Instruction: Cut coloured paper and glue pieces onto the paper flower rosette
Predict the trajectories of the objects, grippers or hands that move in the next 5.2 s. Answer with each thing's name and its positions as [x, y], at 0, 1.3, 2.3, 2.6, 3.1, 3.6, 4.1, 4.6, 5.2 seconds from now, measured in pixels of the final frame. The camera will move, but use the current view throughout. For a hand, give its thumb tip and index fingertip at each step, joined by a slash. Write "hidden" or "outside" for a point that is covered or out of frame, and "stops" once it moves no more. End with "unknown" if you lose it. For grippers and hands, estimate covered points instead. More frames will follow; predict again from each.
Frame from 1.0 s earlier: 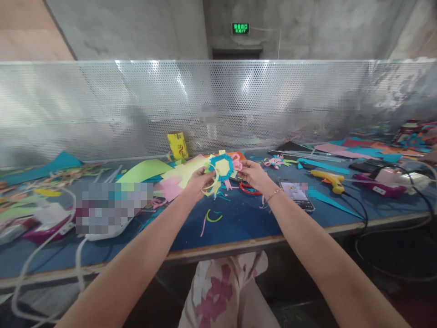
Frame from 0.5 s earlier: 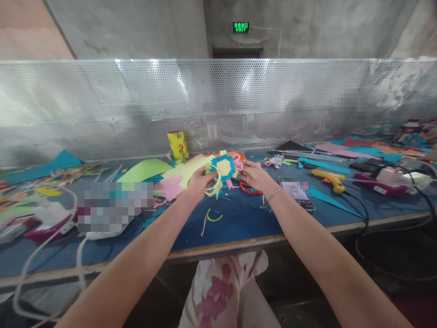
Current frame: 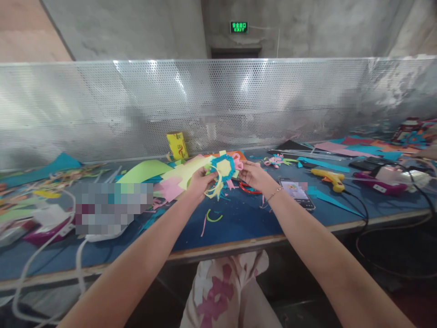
blue and yellow paper rosette: [224, 168] [226, 169] [221, 166] [221, 166] [221, 165] [223, 166] [225, 169] [228, 181] [226, 190]
pale yellow curled paper scrap: [212, 187] [214, 188] [209, 187] [210, 188] [210, 187] [213, 188] [215, 189] [216, 196] [217, 203]
left hand: [220, 173]/[216, 171] [221, 176]/[216, 174] [217, 172]/[216, 170] [218, 172]/[217, 171] [217, 172]/[215, 172] [220, 173]/[216, 171] [222, 175]/[217, 168] [213, 168]/[214, 174] [163, 157]/[168, 159]
right hand: [239, 166]/[239, 162] [233, 170]/[235, 167] [240, 170]/[235, 159] [236, 170]/[232, 158] [234, 171]/[229, 160] [233, 167]/[233, 161] [233, 168]/[235, 160] [233, 181]/[235, 176] [260, 167]/[260, 162]

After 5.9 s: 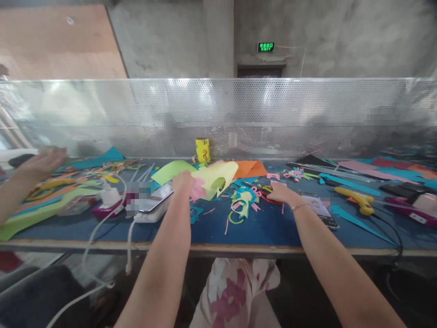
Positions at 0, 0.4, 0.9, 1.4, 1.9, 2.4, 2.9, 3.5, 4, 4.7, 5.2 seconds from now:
pink paper sheet: [197, 190] [200, 189] [204, 173] [216, 158] [247, 184] [244, 179] [233, 171] [235, 172] [236, 172] [234, 171] [237, 173]
red and yellow scissors: [268, 193] [270, 191] [265, 177] [267, 176] [271, 175] [273, 173] [278, 181] [270, 184] stops
left hand: [194, 180]/[193, 176] [203, 188]/[196, 187] [205, 177]/[207, 176] [221, 162]/[219, 156] [245, 189]/[240, 166] [242, 179]/[237, 185] [227, 174]/[228, 175] [229, 171]/[226, 175] [230, 171]/[226, 177] stops
right hand: [268, 197]/[270, 192] [272, 193]/[272, 192] [268, 184]/[270, 182] unknown

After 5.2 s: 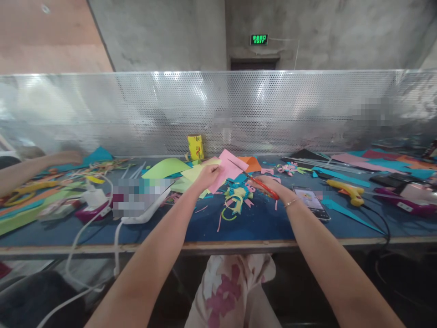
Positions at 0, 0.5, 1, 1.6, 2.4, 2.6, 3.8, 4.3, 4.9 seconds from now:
pink paper sheet: [228, 169] [228, 170] [229, 170] [230, 172] [229, 178] [229, 178] [228, 184] [203, 176] [202, 182]
red and yellow scissors: [256, 181] [256, 181] [255, 182] [254, 182] [253, 183] [252, 182] hidden [257, 181] [264, 184]
left hand: [222, 168]/[217, 176] [223, 167]/[217, 175] [225, 169]/[217, 176] [227, 170]/[216, 176] [230, 175]/[219, 181] [230, 175]/[218, 180] [233, 179]/[221, 183] [201, 174]/[200, 173] [239, 181]/[240, 182]

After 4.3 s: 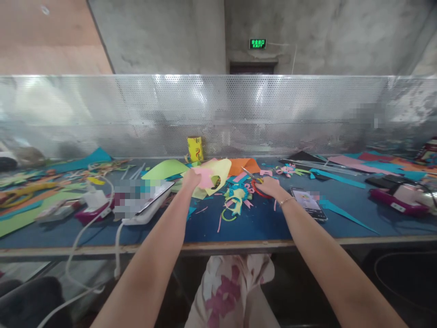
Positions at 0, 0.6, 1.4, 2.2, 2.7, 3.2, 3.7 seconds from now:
red and yellow scissors: [256, 182] [263, 186] stops
small pink paper strip: hidden hidden hidden [247, 178] [252, 172] stops
pale yellow curled paper scrap: [231, 204] [231, 204] [231, 204] [231, 204] [231, 195] [224, 163] hidden
left hand: [201, 176]/[200, 174] [239, 182]/[240, 184] [234, 178]/[235, 178] [243, 176]/[243, 178] [240, 191]/[233, 187] [216, 166]/[218, 168] [204, 173]/[200, 173]
right hand: [254, 184]/[258, 188] [267, 183]/[268, 181] [261, 175]/[258, 175] [246, 177]/[244, 170] [253, 171]/[252, 171] stops

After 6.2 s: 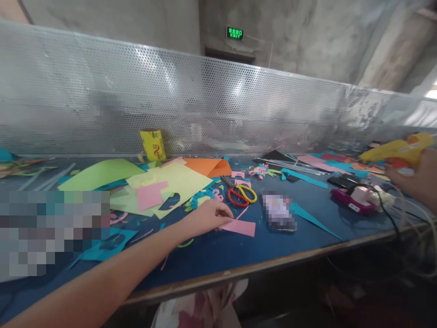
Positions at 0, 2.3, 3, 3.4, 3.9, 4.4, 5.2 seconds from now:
small pink paper strip: [239, 227] [263, 238] [235, 231] [234, 230] [233, 227] [233, 227] [231, 198]
yellow hot glue gun: [399, 151] hidden [271, 221] [270, 220] [269, 221] [270, 216] [316, 190]
left hand: [232, 220]/[233, 223] [256, 229]/[256, 228] [230, 223]/[232, 220] [229, 221]/[233, 221] [224, 216]/[231, 215] [225, 216]/[231, 213] [222, 196]/[219, 192]

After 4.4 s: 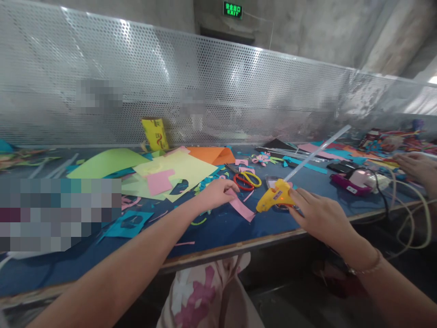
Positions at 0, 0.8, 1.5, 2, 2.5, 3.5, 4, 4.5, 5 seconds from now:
small pink paper strip: [241, 208] [238, 182] [223, 159] [227, 165] [224, 164] [220, 166] [222, 166] [222, 167] [223, 172]
yellow hot glue gun: [277, 196] [317, 174] [322, 180] stops
left hand: [233, 198]/[238, 195] [230, 179]/[226, 177] [216, 164]/[208, 163] [222, 174]/[224, 169] [221, 167]/[219, 170] [219, 167]/[216, 170] [221, 168]/[218, 171] [223, 168]/[221, 170] [223, 173]/[220, 174]
right hand: [292, 205]/[289, 194] [304, 172]/[307, 175] [220, 160]/[219, 165] [226, 164]/[227, 167] [223, 169]/[221, 167] [224, 166]/[224, 169] [221, 166]/[223, 173] stops

